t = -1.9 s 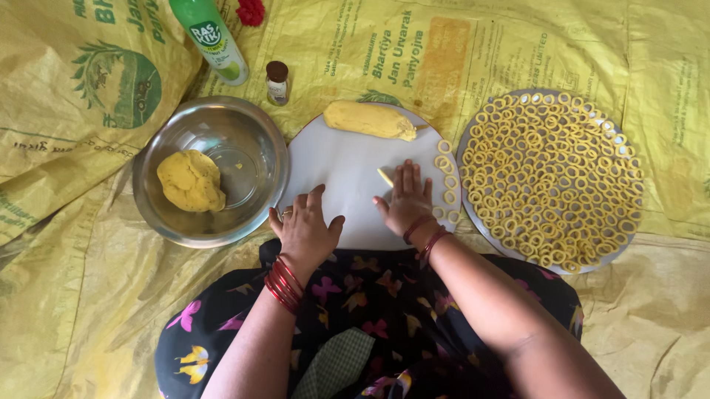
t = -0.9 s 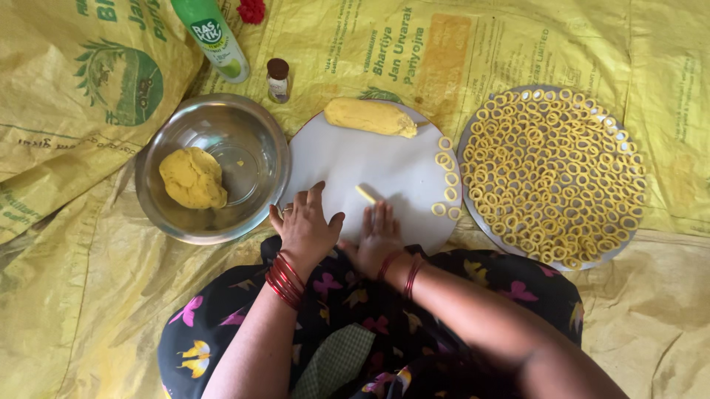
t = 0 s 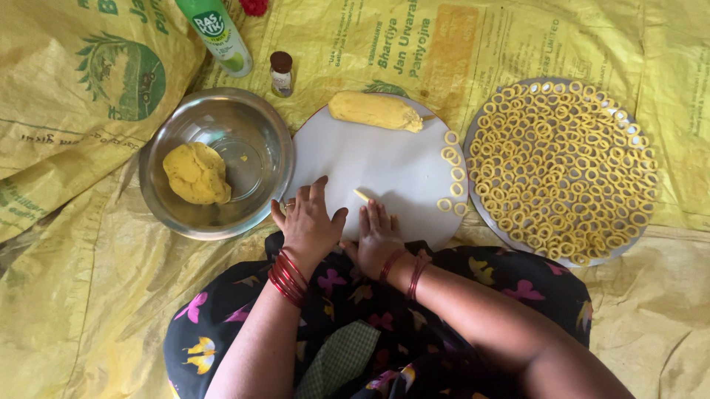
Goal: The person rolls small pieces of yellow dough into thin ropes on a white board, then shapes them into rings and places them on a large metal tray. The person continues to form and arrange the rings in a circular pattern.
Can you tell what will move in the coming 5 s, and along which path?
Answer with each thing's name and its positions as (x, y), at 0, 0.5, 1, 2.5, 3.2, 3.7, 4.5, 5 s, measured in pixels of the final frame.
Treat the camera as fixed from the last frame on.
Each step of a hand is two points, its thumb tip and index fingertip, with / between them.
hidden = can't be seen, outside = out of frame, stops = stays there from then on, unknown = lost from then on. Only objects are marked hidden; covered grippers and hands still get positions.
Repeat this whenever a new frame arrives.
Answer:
small piece of yellow dough: (365, 197) (393, 172) (385, 174) (374, 168) (364, 179) (390, 168) (386, 169) (379, 168)
right hand: (345, 243)/(366, 205) (379, 186)/(403, 153) (367, 195)/(392, 162) (355, 205)/(379, 167) (350, 223)/(367, 183) (376, 190)/(403, 157) (374, 184)/(391, 152) (367, 193)/(383, 158)

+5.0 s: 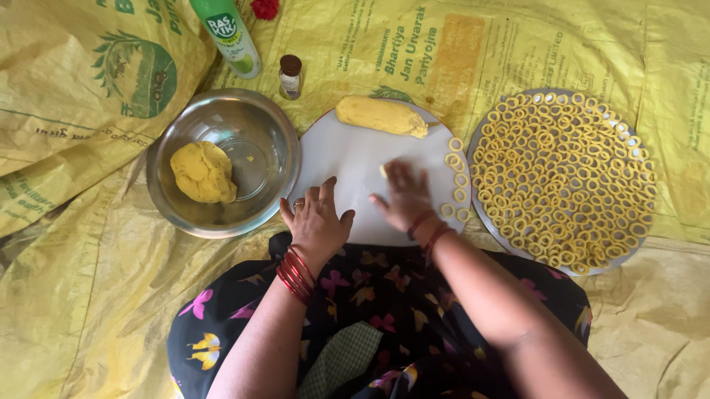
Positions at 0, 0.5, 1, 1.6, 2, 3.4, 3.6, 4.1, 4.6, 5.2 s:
small piece of yellow dough: (385, 173) (368, 175) (366, 181) (374, 173) (396, 170) (375, 191) (376, 185) (374, 183) (383, 181) (371, 192)
right hand: (373, 197)/(389, 163) (356, 213)/(368, 175) (347, 232)/(363, 193) (358, 217)/(376, 180) (383, 192)/(409, 158) (339, 258)/(362, 217) (353, 237)/(381, 201) (348, 239)/(375, 202) (361, 222)/(385, 185) (338, 260)/(356, 218)

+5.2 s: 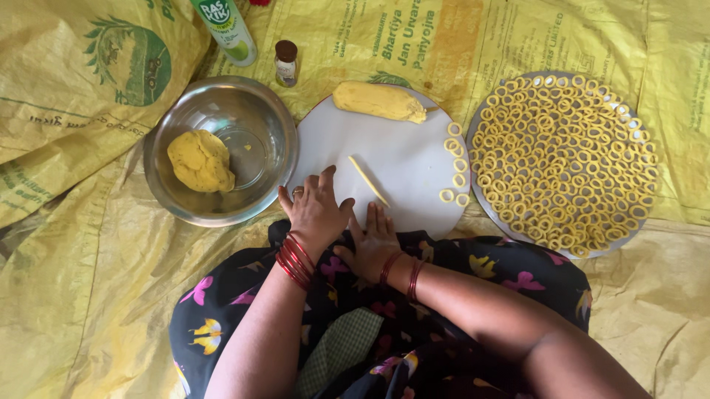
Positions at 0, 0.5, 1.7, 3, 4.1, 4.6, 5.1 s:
small piece of yellow dough: (368, 181) (375, 161) (361, 179) (344, 186) (357, 195) (394, 194) (385, 181)
short thin strand of yellow dough: hidden hidden hidden hidden hidden (350, 189) (321, 182)
left hand: (351, 205)/(329, 169) (351, 204)/(329, 168) (351, 205)/(329, 169) (347, 204)/(329, 170) (353, 198)/(346, 171) (350, 189)/(350, 186) (314, 158)/(321, 162)
right hand: (336, 249)/(354, 207) (351, 211)/(369, 172) (344, 230)/(367, 192) (336, 240)/(338, 201) (361, 190)/(352, 183) (383, 165)/(377, 175) (387, 164)/(411, 139)

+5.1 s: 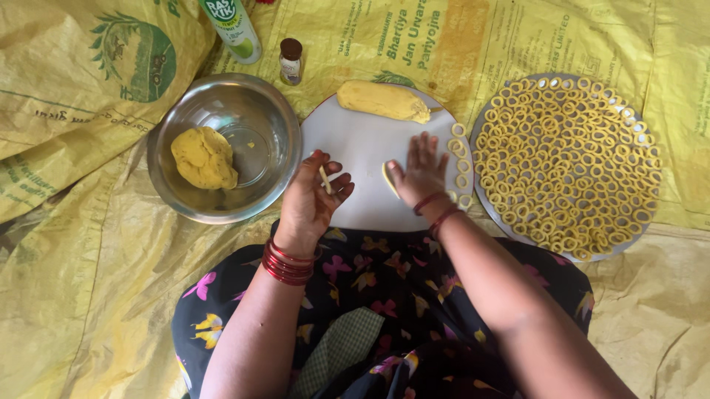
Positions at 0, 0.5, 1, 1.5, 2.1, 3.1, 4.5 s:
small piece of yellow dough: (388, 178) hidden hidden hidden (376, 164) (362, 189) (384, 179)
short thin strand of yellow dough: (325, 180) (316, 173) stops
left hand: (318, 155)/(325, 159) (317, 162)/(316, 149) (321, 163)/(306, 147) stops
right hand: (391, 161)/(415, 136) (364, 188)/(377, 155) (341, 215)/(356, 179) (342, 210)/(360, 173) (354, 202)/(377, 166) (328, 252)/(342, 213) (337, 230)/(356, 192)

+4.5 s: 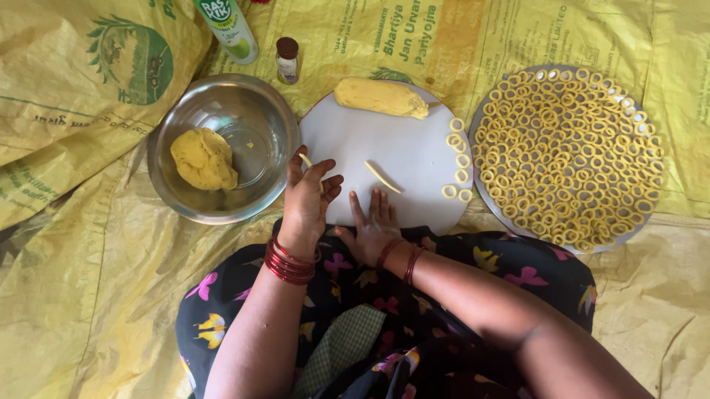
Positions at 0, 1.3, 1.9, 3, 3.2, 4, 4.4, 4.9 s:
small piece of yellow dough: (383, 177) (364, 183) (363, 172) (377, 162) (385, 157) (385, 164) (367, 186) (361, 193)
short thin strand of yellow dough: (313, 168) (313, 168) (311, 168) (335, 161) stops
left hand: (321, 165)/(305, 148) (321, 166)/(305, 147) (322, 168)/(304, 148) (296, 149)/(300, 148) (299, 149)/(301, 146) (317, 156)/(307, 144) (317, 155)/(305, 143) (339, 164)/(342, 155)
right hand: (337, 230)/(356, 191) (337, 229)/(360, 191) (354, 199)/(368, 160) (366, 189)/(386, 153) (374, 185)/(396, 147) (371, 190)/(400, 159) (345, 241)/(356, 205) (373, 206)/(378, 202)

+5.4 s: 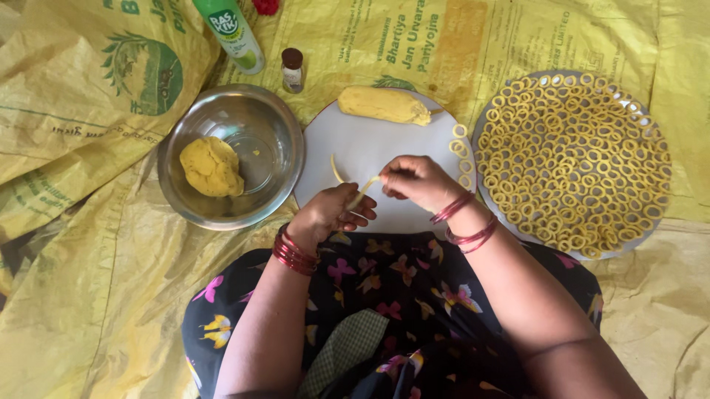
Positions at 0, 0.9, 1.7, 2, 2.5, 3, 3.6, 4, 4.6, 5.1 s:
small piece of yellow dough: (363, 192) (360, 174) (365, 175) (367, 190) (369, 191) (375, 194) (367, 187) (369, 188) (368, 178) (516, 154)
left hand: (354, 182)/(372, 205) (358, 179)/(360, 175) (366, 189)/(364, 178) (363, 201)/(363, 191) (362, 195)/(367, 193) (367, 197)/(374, 195) (366, 192)/(374, 189) (351, 180)/(366, 185) (348, 177)/(351, 168) (351, 185)/(353, 179)
right hand: (382, 179)/(380, 179) (372, 190)/(371, 186) (380, 186)/(378, 173) (385, 191)/(380, 181) (373, 194)/(368, 185) (376, 180)/(376, 175) (385, 177)/(384, 176) (383, 173)/(367, 178) (374, 170)/(370, 163) (528, 130)/(518, 140)

